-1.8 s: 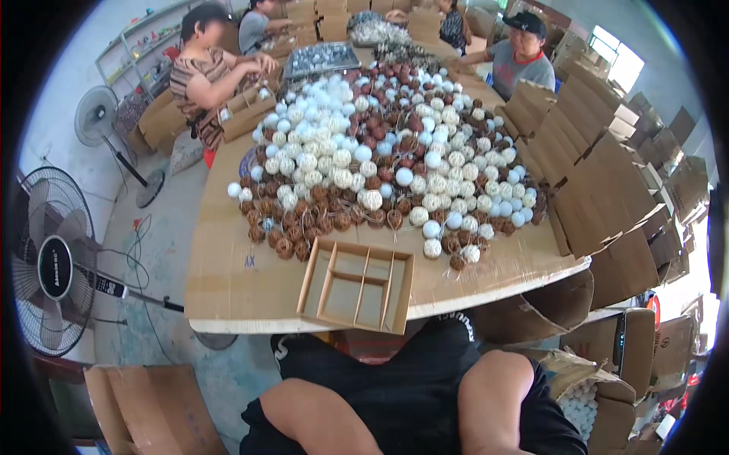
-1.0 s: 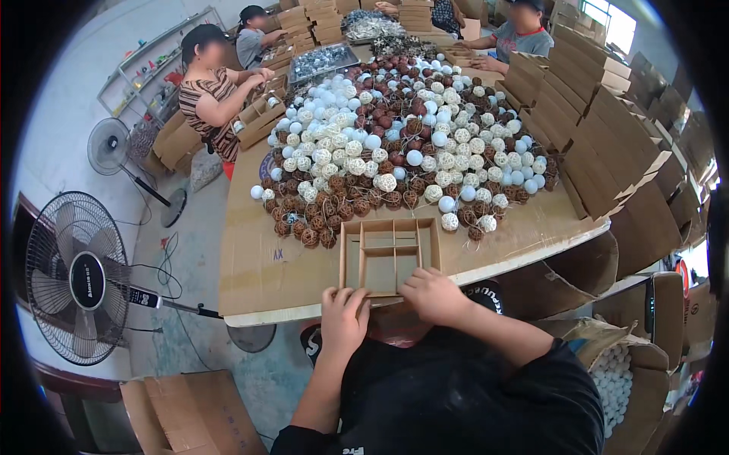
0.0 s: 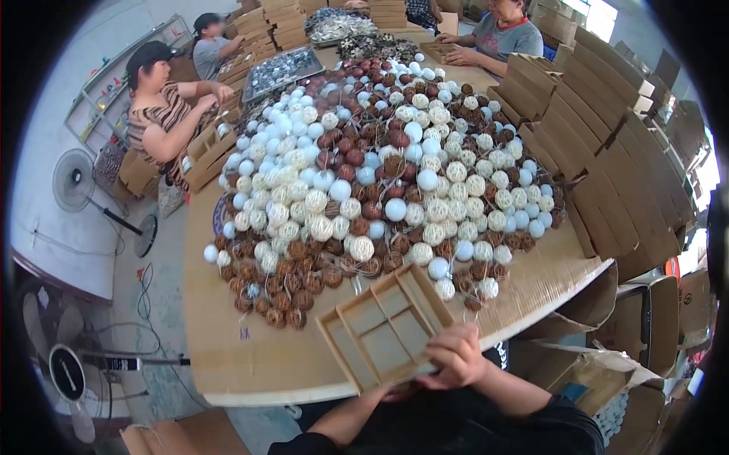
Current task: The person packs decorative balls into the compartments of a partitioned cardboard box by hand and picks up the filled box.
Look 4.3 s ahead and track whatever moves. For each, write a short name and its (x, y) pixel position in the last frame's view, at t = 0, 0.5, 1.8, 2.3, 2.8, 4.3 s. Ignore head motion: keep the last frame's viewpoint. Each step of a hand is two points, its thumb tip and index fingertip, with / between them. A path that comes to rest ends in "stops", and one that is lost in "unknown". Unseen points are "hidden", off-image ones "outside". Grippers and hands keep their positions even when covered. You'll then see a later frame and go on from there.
right hand: (415, 376)/(431, 348) (416, 382)/(431, 348) (410, 365)/(405, 358) (406, 360)/(418, 349) (411, 358)/(420, 348) (438, 319)/(434, 299)

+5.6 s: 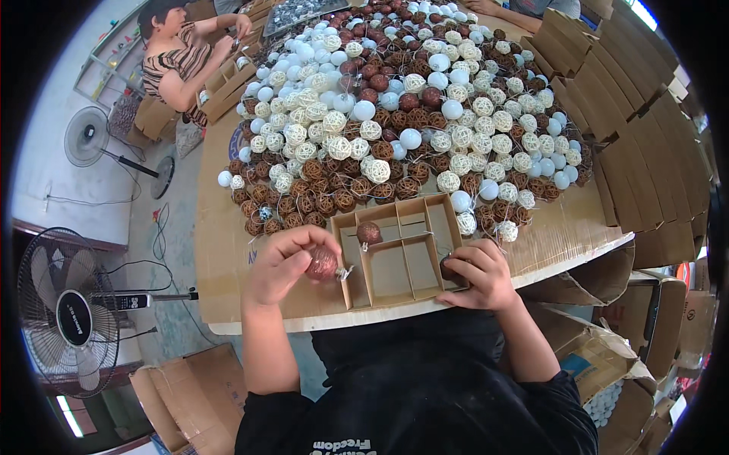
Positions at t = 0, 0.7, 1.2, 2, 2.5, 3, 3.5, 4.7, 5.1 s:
dark red glitter ball: (321, 264) (345, 261) (358, 279) (374, 289) (372, 296) (383, 307) (384, 285) stops
dark red glitter ball: (368, 233) hidden hidden (440, 288) (444, 281) (408, 274) hidden hidden hidden
left hand: (310, 255)/(334, 249) (306, 247)/(355, 231) (377, 269)/(369, 266) (402, 287)/(399, 265) (403, 291)/(399, 284) (407, 290)/(406, 286) (411, 279)/(408, 282) (406, 277)/(398, 270) (406, 279)/(402, 271)
right hand: (441, 293)/(450, 264) (353, 306)/(358, 275) (397, 271)/(394, 273) (432, 255)/(420, 271) (416, 288)/(431, 264) (415, 287)/(420, 278) (429, 268)/(427, 273) (411, 277)/(409, 275) (412, 276)/(413, 274)

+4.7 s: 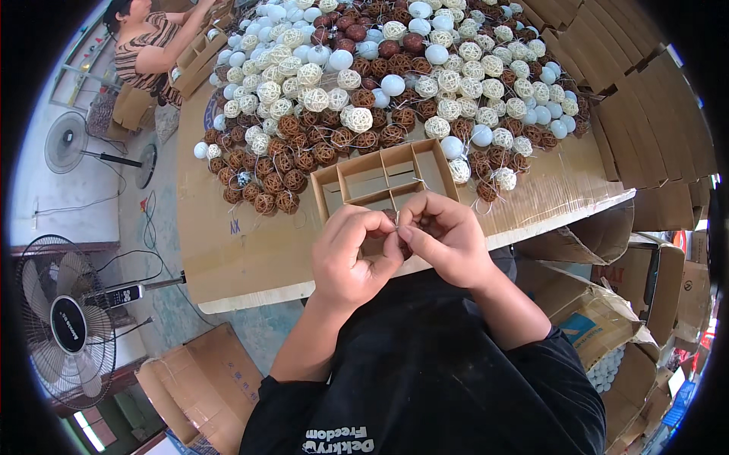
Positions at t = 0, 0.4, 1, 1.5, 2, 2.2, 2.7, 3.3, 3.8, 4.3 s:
dark red glitter ball: (374, 241) (372, 242) (382, 242) (391, 242) (385, 238) (387, 240) (390, 246) stops
left hand: (395, 231)/(385, 223) (396, 234)/(390, 224) (393, 237)/(385, 232) (382, 219)/(382, 221) (372, 226)/(374, 225) (379, 229)/(376, 226) (385, 233)/(382, 232) (368, 228)/(371, 225) (373, 231)/(376, 229) (375, 231)/(377, 226)
right hand: (401, 230)/(399, 228) (402, 229)/(403, 228) (401, 240)/(406, 231) (406, 247)/(412, 239) (395, 235)/(402, 222) (390, 235)/(394, 226) (394, 238)/(396, 231) (392, 237)/(395, 225) (384, 241)/(389, 232) (395, 240)/(398, 238)

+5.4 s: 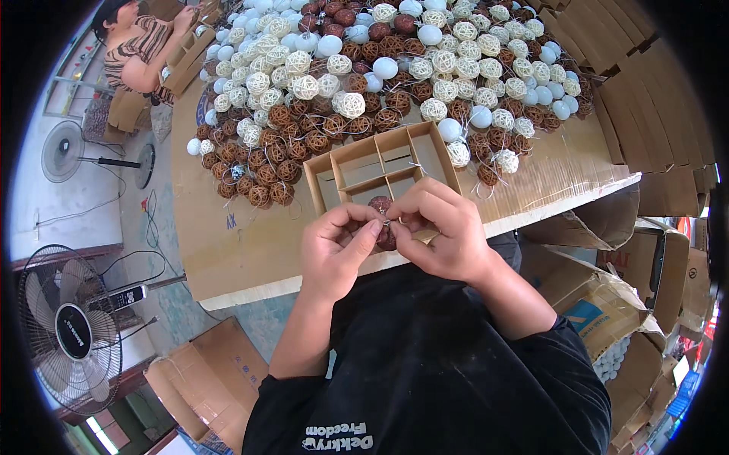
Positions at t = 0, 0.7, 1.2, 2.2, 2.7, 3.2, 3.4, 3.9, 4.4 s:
dark red glitter ball: (380, 208) (382, 209) (378, 206) (378, 203) (379, 202) (376, 232) (366, 208) (379, 212) (379, 209)
left hand: (374, 226)/(377, 220) (365, 220)/(366, 219) (366, 220)/(369, 220) (372, 221)/(373, 216) (374, 220)/(373, 215) (362, 217)/(361, 212) (367, 220)/(365, 214) (357, 212)/(355, 207) (381, 223)/(383, 213)
right hand: (395, 227)/(396, 215) (401, 221)/(403, 215) (392, 226)/(390, 216) (389, 216)/(389, 212) (388, 218)/(388, 216) (398, 212)/(397, 221) (384, 227)/(385, 218) (390, 223)/(387, 225) (394, 219)/(387, 223)

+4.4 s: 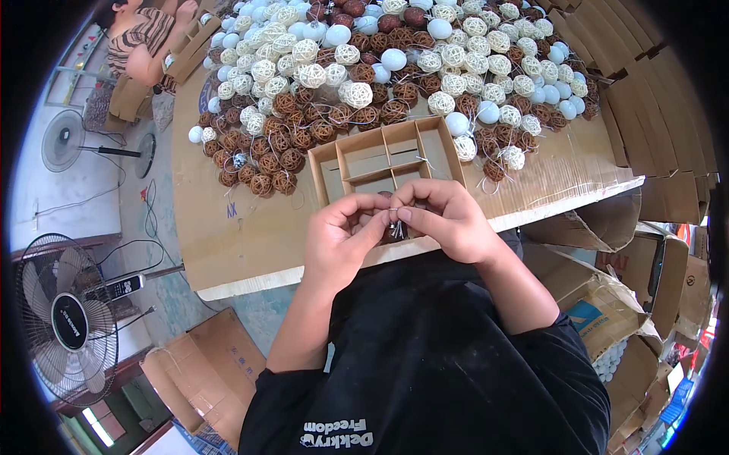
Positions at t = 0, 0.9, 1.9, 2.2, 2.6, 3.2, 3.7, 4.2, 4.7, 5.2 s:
dark red glitter ball: (394, 231) (392, 230) (388, 238) (388, 228) (397, 234) (403, 239) (410, 230) (394, 216) (371, 224) (395, 230)
dark red glitter ball: (384, 200) (383, 196) (385, 207) (380, 191) (388, 202) (392, 203) (395, 195) (379, 192) (372, 190) (389, 196)
left hand: (385, 215)/(387, 205) (388, 212)/(392, 204) (362, 208)/(364, 206) (359, 208)/(356, 207) (373, 213)/(372, 211) (370, 199)/(371, 199) (373, 193)/(372, 191) (355, 196)/(353, 191) (349, 179)/(346, 176) (369, 193)/(362, 185)
right hand: (399, 211)/(392, 215) (401, 207)/(392, 213) (411, 214)/(400, 220) (400, 219)/(400, 217) (401, 205)/(408, 205) (405, 202)/(412, 202) (411, 193)/(413, 187) (399, 195)/(401, 190) (393, 201)/(393, 192) (394, 197)/(389, 176)

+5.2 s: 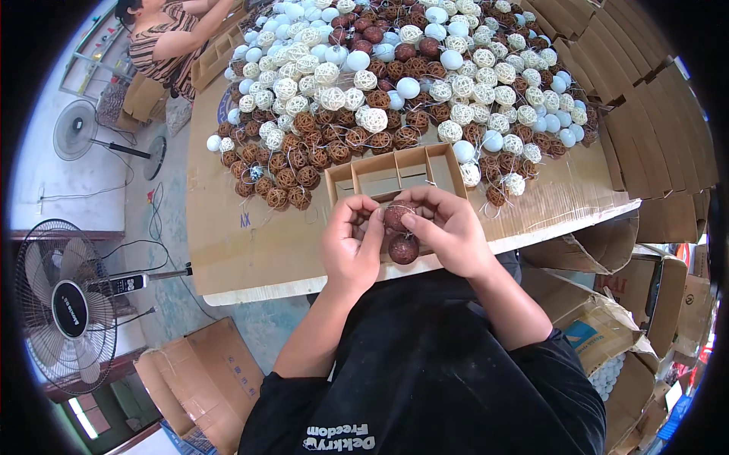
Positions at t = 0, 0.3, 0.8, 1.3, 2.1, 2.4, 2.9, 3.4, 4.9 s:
dark red glitter ball: (403, 248) (410, 248) (382, 244) (421, 189) (374, 232) (367, 231) (318, 219) (333, 200) (340, 180)
dark red glitter ball: (399, 216) (403, 220) (400, 207) (490, 168) (466, 173) (438, 212) (490, 171) (491, 160) hidden
white rattan ball: (375, 119) (375, 119) (375, 119) (375, 119) (375, 119) (375, 119) (375, 119) (375, 119) (357, 124)
left hand: (380, 213)/(374, 205) (385, 207)/(383, 202) (361, 192)/(361, 188) (350, 224)/(359, 206) (391, 230)/(393, 221) (389, 217)/(389, 220) (314, 208)/(327, 202) (345, 210)/(339, 183) (360, 137)/(353, 111)
right hand: (404, 217)/(399, 198) (412, 219)/(395, 207) (400, 202)/(393, 180) (477, 183)/(489, 151) (488, 165)/(455, 148) (447, 197)/(433, 187) (488, 169)/(478, 151) (481, 166)/(487, 142) (475, 194)/(473, 150)

